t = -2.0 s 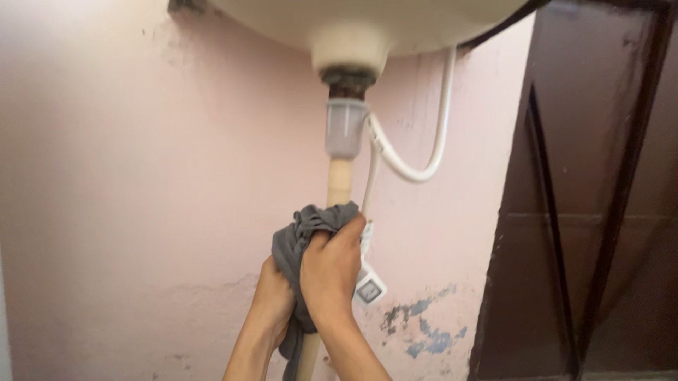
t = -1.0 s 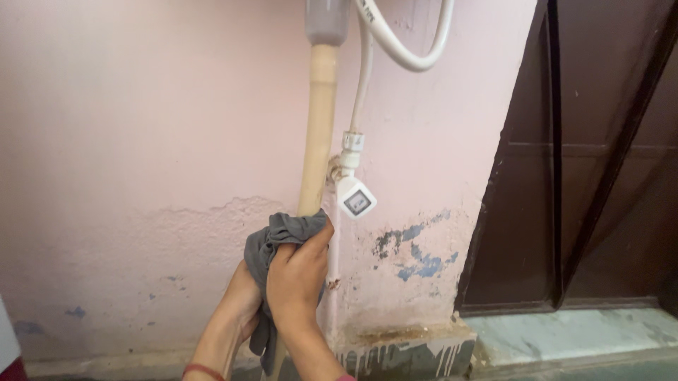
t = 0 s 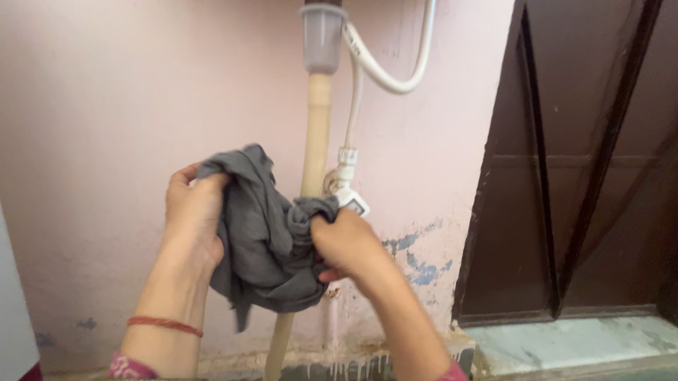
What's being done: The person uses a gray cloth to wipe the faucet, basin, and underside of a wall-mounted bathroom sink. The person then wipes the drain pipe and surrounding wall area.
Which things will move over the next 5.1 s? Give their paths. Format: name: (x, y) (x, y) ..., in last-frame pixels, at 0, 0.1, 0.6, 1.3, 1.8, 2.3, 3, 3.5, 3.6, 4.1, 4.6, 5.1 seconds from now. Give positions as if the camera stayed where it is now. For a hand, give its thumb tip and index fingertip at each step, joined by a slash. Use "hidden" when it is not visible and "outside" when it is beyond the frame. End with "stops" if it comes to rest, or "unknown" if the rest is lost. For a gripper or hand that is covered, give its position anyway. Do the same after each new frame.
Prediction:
gray cloth: (265, 235) (260, 217) (290, 190) (309, 181) (300, 158) (284, 192) (282, 232) (282, 281) (278, 290) (277, 310) (302, 201) (291, 244)
left hand: (226, 167)/(211, 161) (213, 148)/(202, 142) (229, 137)/(249, 116) (255, 198)/(235, 180) (271, 155)/(305, 159) (286, 198)/(304, 193) (262, 199)/(293, 199) (274, 251)/(281, 243) (271, 262)/(276, 255) (273, 251)/(281, 260) (287, 171)/(298, 165) (277, 218)/(294, 218)
right hand: (313, 217)/(314, 233) (326, 203)/(328, 189) (323, 190)/(307, 188) (355, 188)/(378, 149) (305, 158)/(346, 130) (273, 206)/(333, 159) (292, 220)/(322, 199) (286, 279)/(306, 253) (283, 288)/(303, 259) (282, 287)/(290, 273) (308, 193)/(306, 175) (296, 248)/(313, 215)

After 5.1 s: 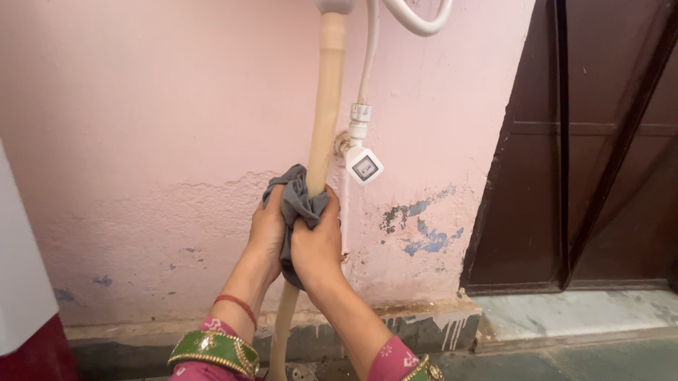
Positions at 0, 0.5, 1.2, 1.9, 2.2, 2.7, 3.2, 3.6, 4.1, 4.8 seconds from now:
gray cloth: (297, 212) (285, 258) (262, 206) (303, 178) (338, 204) (326, 160) (319, 124) (345, 126) (333, 31) (343, 21)
left hand: (283, 185)/(301, 185) (274, 187)/(252, 195) (265, 122)/(195, 91) (247, 137)/(263, 185) (274, 165)/(261, 144) (281, 182)/(275, 130) (276, 159)/(240, 126) (294, 166)/(271, 96) (291, 72)/outside outside
right hand: (302, 215)/(321, 182) (301, 233)/(310, 242) (320, 261)/(355, 155) (343, 184)/(362, 140) (385, 156)/(393, 135) (367, 181)/(379, 133) (420, 168)/(425, 144) (402, 161)/(396, 150) outside/(350, 16) (354, 27)/(342, 21)

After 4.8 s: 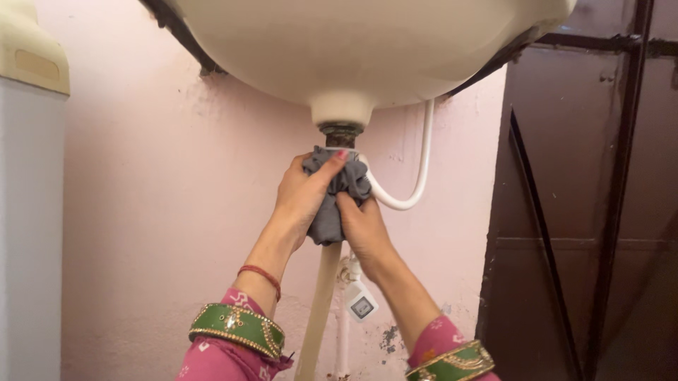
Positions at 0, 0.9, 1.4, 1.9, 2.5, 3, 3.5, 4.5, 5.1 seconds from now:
gray cloth: (335, 190) (314, 241) (309, 255) (305, 291) (313, 311) (294, 349) (314, 306) (341, 278) (338, 279)
left hand: (342, 153)/(325, 157) (307, 236)/(311, 233) (299, 248)/(309, 252) (293, 287)/(304, 295) (293, 300)/(302, 308) (295, 314)/(289, 325) (286, 240)/(237, 242) (344, 268)/(308, 244) (328, 294)/(303, 259)
right hand: (341, 193)/(335, 186) (304, 253)/(336, 241) (296, 270)/(329, 255) (286, 307)/(325, 286) (287, 321)/(302, 314) (293, 339)/(305, 354) (327, 288)/(340, 319) (352, 276)/(360, 295) (346, 285)/(353, 279)

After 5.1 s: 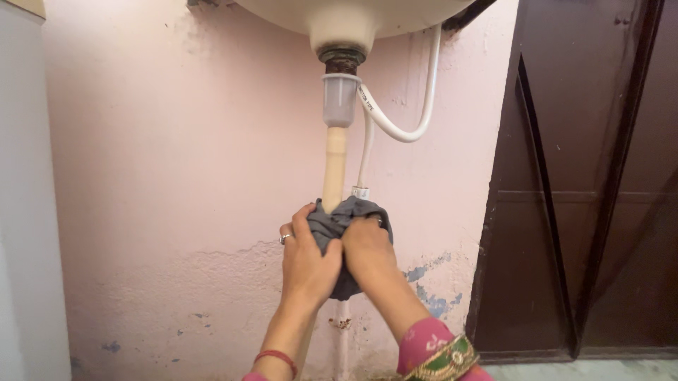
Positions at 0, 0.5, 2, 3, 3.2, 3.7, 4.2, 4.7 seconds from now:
gray cloth: (344, 228) (340, 238) (329, 249) (364, 232) (367, 223) (351, 211) (347, 219) (342, 230)
left hand: (334, 241)/(307, 205) (309, 223)/(308, 212) (316, 181)/(282, 172) (315, 201)/(295, 202) (344, 259)/(335, 204) (293, 204)/(291, 169) (299, 226)/(301, 194) (302, 246)/(294, 209)
right hand: (352, 235)/(359, 229) (355, 224)/(357, 230) (391, 234)/(410, 250) (404, 215)/(407, 193) (403, 212)/(404, 185) (407, 223)/(421, 197) (398, 218)/(403, 207) (378, 226)/(364, 218)

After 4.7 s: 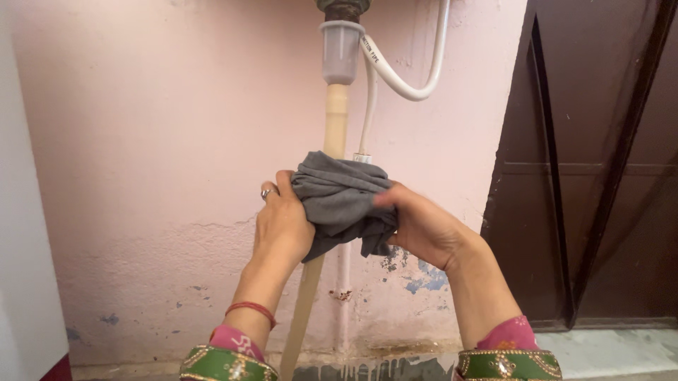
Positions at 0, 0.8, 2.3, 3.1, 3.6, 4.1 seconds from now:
gray cloth: (341, 201) (340, 204) (336, 213) (335, 220) (337, 223) (339, 226)
left hand: (296, 219)/(288, 178) (349, 181)/(319, 171) (339, 213)/(308, 180) (333, 231)/(304, 192) (334, 236)/(303, 190) (333, 240)/(302, 191)
right hand: (381, 197)/(365, 189) (352, 171)/(360, 188) (347, 182)/(370, 186) (351, 195)/(370, 183) (352, 200)/(368, 192) (347, 189)/(357, 202)

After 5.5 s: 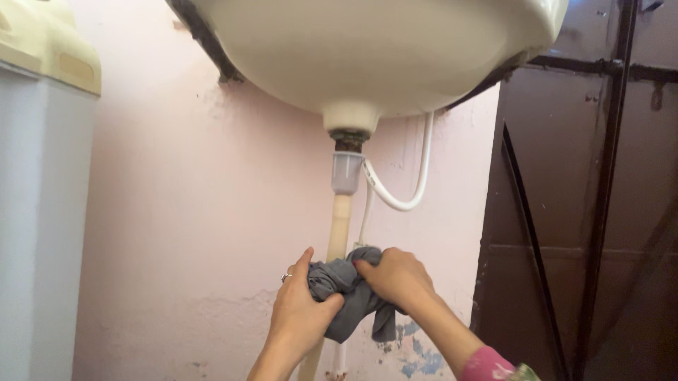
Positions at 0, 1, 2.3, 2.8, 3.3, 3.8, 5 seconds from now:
gray cloth: (352, 288) (342, 157) (421, 76) (412, 59) (388, 36) (263, 8) (272, 28)
left hand: (335, 299)/(305, 244) (329, 150)/(332, 153) (418, 108)/(456, 74) (368, 54)/outside (369, 108)/(297, 42) (216, 30)/(227, 27) (209, 23)/(206, 19)
right hand: (357, 263)/(381, 271) (358, 124)/(377, 134) (448, 101)/(434, 96) (465, 48)/(511, 52) (371, 54)/outside (279, 44)/(297, 32) (309, 44)/(296, 16)

